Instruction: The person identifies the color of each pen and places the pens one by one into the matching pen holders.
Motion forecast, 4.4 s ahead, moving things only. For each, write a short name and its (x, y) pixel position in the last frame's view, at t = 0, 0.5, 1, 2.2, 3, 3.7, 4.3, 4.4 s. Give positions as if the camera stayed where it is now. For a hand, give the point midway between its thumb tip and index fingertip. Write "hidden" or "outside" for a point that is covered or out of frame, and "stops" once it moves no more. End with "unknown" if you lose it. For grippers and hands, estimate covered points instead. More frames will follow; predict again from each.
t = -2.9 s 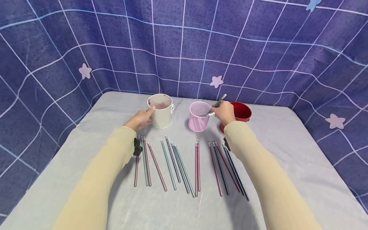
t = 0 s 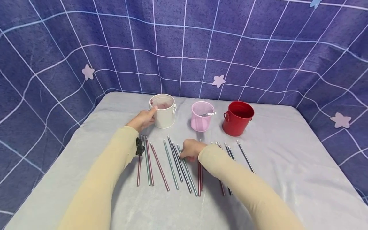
green pencil: (187, 171) (188, 160) (188, 144) (217, 92) (216, 105) (215, 109) (214, 113) (212, 113)
right hand: (181, 158) (181, 150) (180, 134) (218, 89) (216, 102) (212, 111) (210, 114) (210, 116)

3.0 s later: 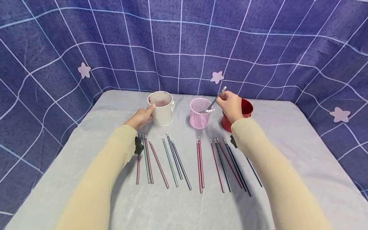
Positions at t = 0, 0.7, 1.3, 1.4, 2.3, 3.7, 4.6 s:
green pencil: (214, 102) (214, 107) (212, 110) (211, 110) (208, 111) stops
green pencil: (170, 162) (170, 162) (170, 162) (170, 162) (170, 162) (170, 160) (174, 128)
right hand: (214, 99) (210, 108) (208, 111) (209, 113) (180, 145) (166, 159) (169, 128)

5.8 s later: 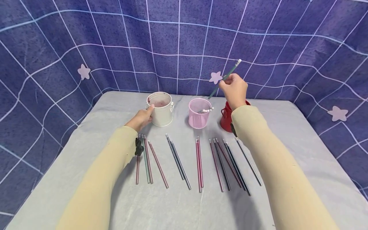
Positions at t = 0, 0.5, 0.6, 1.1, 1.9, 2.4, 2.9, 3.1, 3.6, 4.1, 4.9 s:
green pencil: (224, 79) (221, 89) (219, 93) (216, 101) (212, 108) stops
right hand: (220, 81) (218, 89) (215, 92) (210, 102) (207, 109) (208, 113) (199, 132) (188, 138) (149, 163) (144, 169) (144, 165)

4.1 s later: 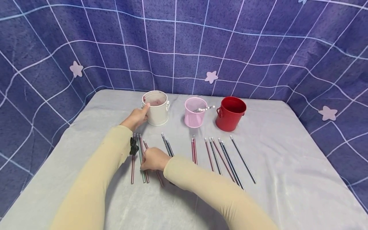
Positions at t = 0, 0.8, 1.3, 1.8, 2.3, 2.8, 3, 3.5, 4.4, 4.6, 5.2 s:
green pencil: (141, 158) (142, 157) (159, 147) (194, 139) (200, 142) (209, 108) (225, 83) (244, 63) (219, 91) (219, 93) (211, 99)
right hand: (140, 169) (139, 165) (158, 155) (193, 147) (204, 150) (207, 123) (216, 101) (224, 77) (206, 98) (205, 99) (200, 103)

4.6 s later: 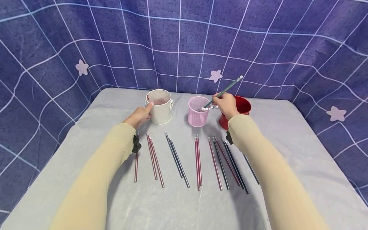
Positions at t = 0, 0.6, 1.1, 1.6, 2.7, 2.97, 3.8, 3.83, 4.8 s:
green pencil: (223, 92) (215, 98) (210, 103) (212, 106) stops
right hand: (209, 98) (204, 102) (205, 102) (207, 106) (213, 115) (210, 125) (208, 149) (208, 149) (206, 152)

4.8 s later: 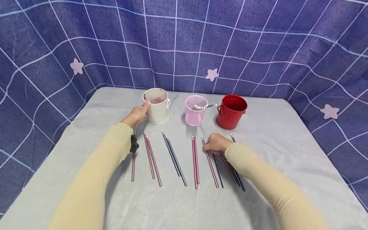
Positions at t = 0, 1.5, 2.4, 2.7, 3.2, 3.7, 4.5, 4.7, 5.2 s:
red pencil: (210, 162) (214, 153) (215, 141) (218, 133) (229, 121) (244, 94) (262, 86) (263, 88) (261, 96)
right hand: (203, 151) (208, 141) (210, 127) (214, 120) (227, 109) (247, 87) (266, 81) (266, 84) (265, 92)

